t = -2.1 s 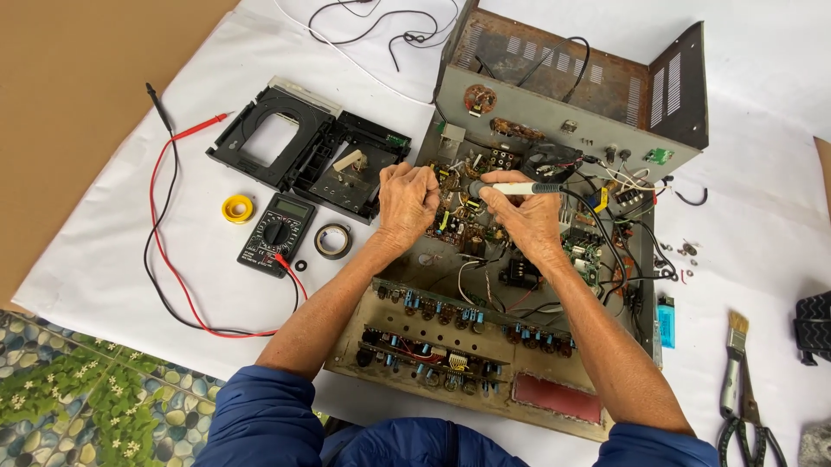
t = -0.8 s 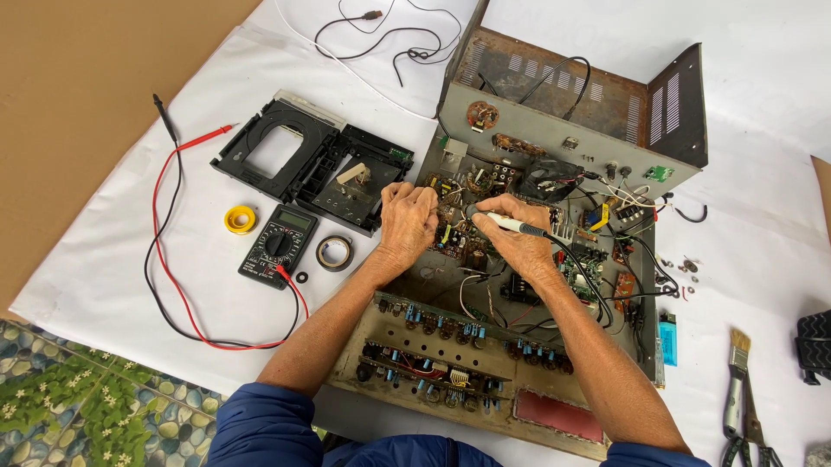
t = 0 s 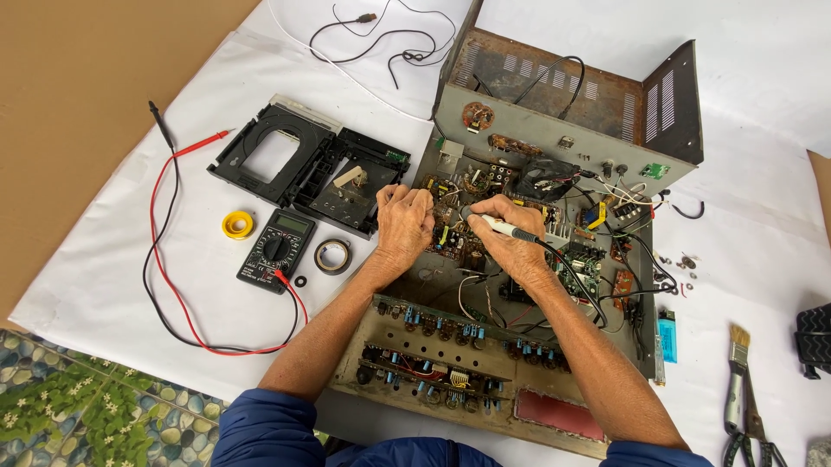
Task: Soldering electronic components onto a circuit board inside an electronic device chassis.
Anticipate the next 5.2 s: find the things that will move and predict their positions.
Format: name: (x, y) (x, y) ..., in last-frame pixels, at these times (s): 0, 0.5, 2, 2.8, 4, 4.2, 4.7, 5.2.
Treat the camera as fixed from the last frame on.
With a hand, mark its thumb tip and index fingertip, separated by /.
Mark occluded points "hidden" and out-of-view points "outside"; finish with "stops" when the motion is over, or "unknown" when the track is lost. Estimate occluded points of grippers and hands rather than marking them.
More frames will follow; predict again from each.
white and grey soldering iron: (491, 222) (489, 224) (493, 226) (507, 223) (526, 217) (522, 220) (511, 228) (508, 229)
thin solder wire: (435, 208) (435, 212) (433, 213) (429, 212) (438, 225) stops
right hand: (471, 215)/(472, 206) (477, 208)/(478, 217) (479, 221)/(474, 215) (492, 217)/(489, 208) (505, 211)/(504, 214) (500, 215)/(498, 219) (489, 225)/(488, 224) (485, 229)/(486, 230)

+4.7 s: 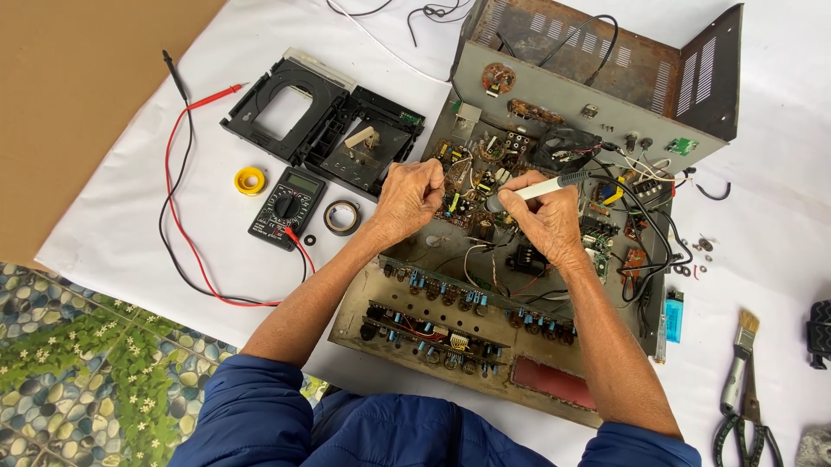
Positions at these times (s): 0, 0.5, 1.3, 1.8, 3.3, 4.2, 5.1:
white and grey soldering iron: (523, 195) (520, 196) (519, 194) (522, 192) (528, 183) (525, 184) (558, 181)
thin solder wire: (447, 192) (446, 191) (445, 188) (443, 187) (464, 197) (459, 204) (431, 175)
left hand: (436, 190)/(432, 190) (434, 191)/(431, 192) (433, 189)/(430, 189) (433, 185)/(430, 185) (456, 206)/(453, 204) (449, 210)/(452, 211) (434, 177)/(429, 178)
right hand: (501, 191)/(500, 190) (497, 195)/(497, 196) (498, 191)/(498, 188) (504, 186)/(501, 187) (511, 177)/(510, 182) (506, 179)/(507, 185) (542, 167)/(537, 173)

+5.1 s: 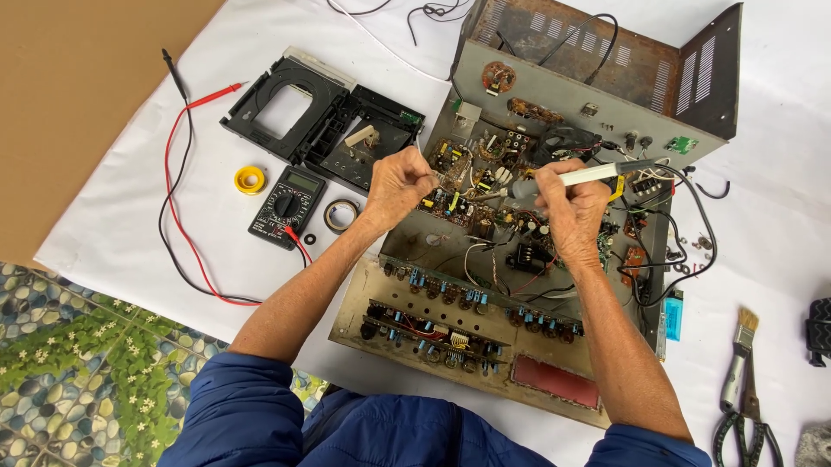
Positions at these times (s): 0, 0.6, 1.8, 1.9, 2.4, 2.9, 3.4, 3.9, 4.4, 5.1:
white and grey soldering iron: (558, 180) (607, 197) (526, 220) (521, 221) (512, 235) (516, 238) (517, 235) (519, 232) (518, 230) (512, 220)
thin solder wire: (431, 175) (456, 175) (440, 202) (441, 202) (440, 201) (439, 198) (431, 190) (427, 188) hidden hidden
left hand: (434, 177)/(428, 178) (462, 175)/(458, 178) (436, 196)/(430, 194) (434, 197)/(428, 194) (433, 197)/(428, 193) (434, 194)/(428, 190) (427, 186)/(420, 185) (417, 189)/(414, 184) (426, 184)/(423, 179) (444, 171)/(453, 163)
right hand: (542, 166)/(537, 172) (601, 177)/(591, 181) (503, 227)/(509, 211) (498, 228)/(503, 210) (488, 236)/(494, 220) (499, 228)/(501, 229) (500, 226)/(499, 225) (502, 220)/(502, 218) (501, 219)/(503, 216) (490, 210)/(490, 207)

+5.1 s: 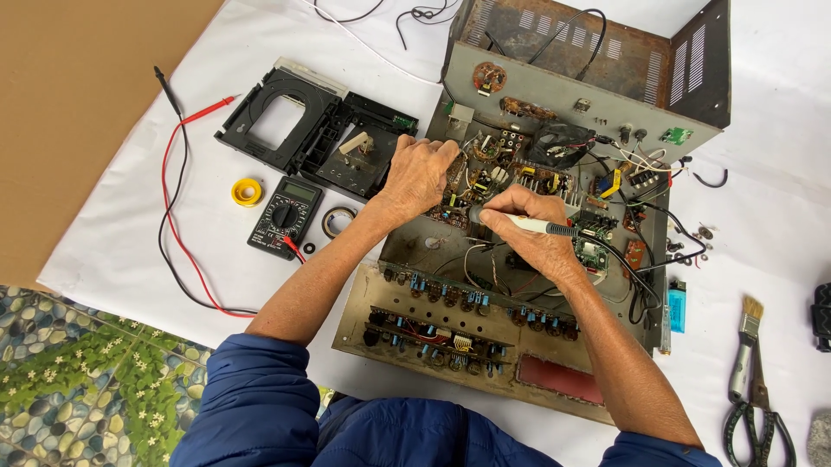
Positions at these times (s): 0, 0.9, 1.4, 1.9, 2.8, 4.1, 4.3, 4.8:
white and grey soldering iron: (508, 221) (507, 213) (513, 209) (515, 209) (516, 207) (554, 214) (548, 224) (542, 232)
left hand: (438, 174)/(447, 166) (430, 185)/(425, 184) (434, 188)/(426, 187) (437, 194)/(431, 190) (419, 219)/(414, 214) (439, 211)/(433, 209) (445, 217)/(441, 215) (434, 218)/(440, 213)
right hand: (485, 212)/(485, 209) (484, 204)/(486, 202) (491, 196)/(490, 198) (495, 194)/(493, 195) (496, 193)/(494, 193) (528, 199)/(529, 199) (521, 215)/(526, 212) (520, 221)/(523, 217)

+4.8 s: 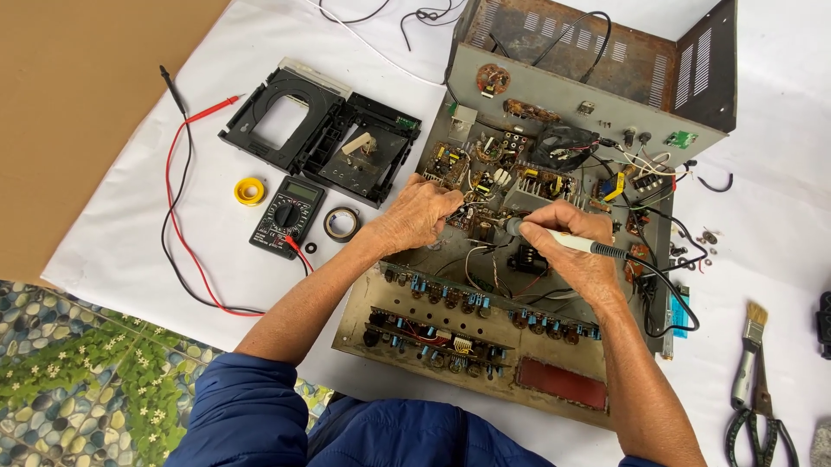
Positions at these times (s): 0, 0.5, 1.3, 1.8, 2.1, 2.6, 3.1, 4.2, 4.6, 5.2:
white and grey soldering iron: (545, 235) (545, 237) (517, 246) (509, 251) (508, 252) (534, 241) (534, 239) (527, 236) (534, 238) (552, 240)
thin solder wire: hidden hidden hidden hidden hidden hidden (449, 208) (463, 213) (470, 210) (470, 202)
left hand: (438, 220)/(443, 215) (436, 225)/(449, 219) (441, 224)/(449, 216) (445, 215)/(452, 210) (450, 209)/(455, 203) (437, 210)/(435, 206) (441, 211)/(434, 204) (459, 213)/(458, 214) (466, 211)/(456, 210) (473, 206)/(462, 208)
right hand: (523, 224)/(527, 219) (524, 227)/(527, 221) (499, 241)/(500, 228) (489, 249)/(491, 232) (488, 250)/(489, 234) (514, 235)/(521, 221) (512, 232)/(517, 221) (506, 227)/(509, 222) (514, 231)/(517, 223) (527, 230)/(534, 221)

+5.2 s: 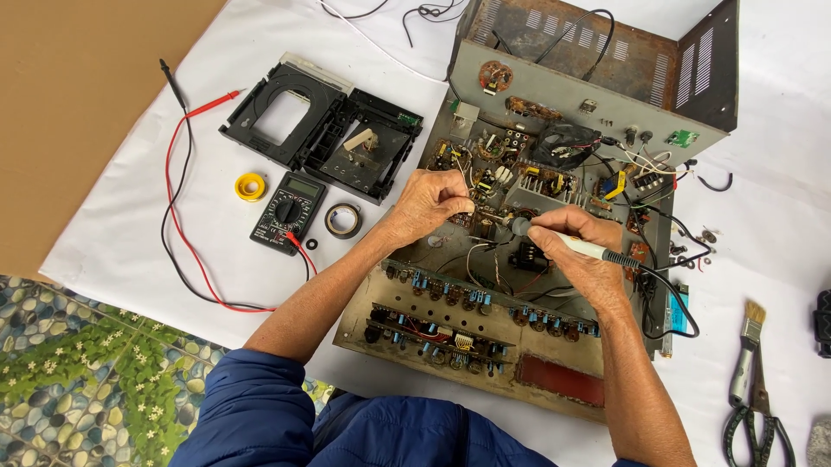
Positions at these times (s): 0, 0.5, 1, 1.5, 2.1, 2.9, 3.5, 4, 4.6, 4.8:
white and grey soldering iron: (554, 237) (541, 236) (527, 238) (529, 239) (513, 250) (514, 253) (513, 252) (511, 259) (621, 288) (642, 297)
thin solder wire: (473, 200) (472, 200) (470, 193) (469, 195) (463, 192) (443, 200) (446, 201) (440, 186) (472, 218) (480, 221)
left hand: (476, 204)/(464, 205) (473, 207)/(462, 208) (468, 199)/(459, 202) (466, 199)/(457, 203) (462, 194)/(453, 200) (442, 204)/(430, 209) (445, 211)/(430, 210) (448, 191)/(432, 199) (483, 220)/(466, 236) (489, 225)/(474, 236)
right hand: (530, 228)/(536, 218) (517, 226)/(521, 217) (507, 229)/(508, 222) (510, 231)/(511, 224) (493, 248)/(494, 235) (493, 254)/(493, 238) (491, 256)/(491, 239) (487, 263)/(488, 248) (606, 278)/(616, 269) (623, 295)/(646, 284)

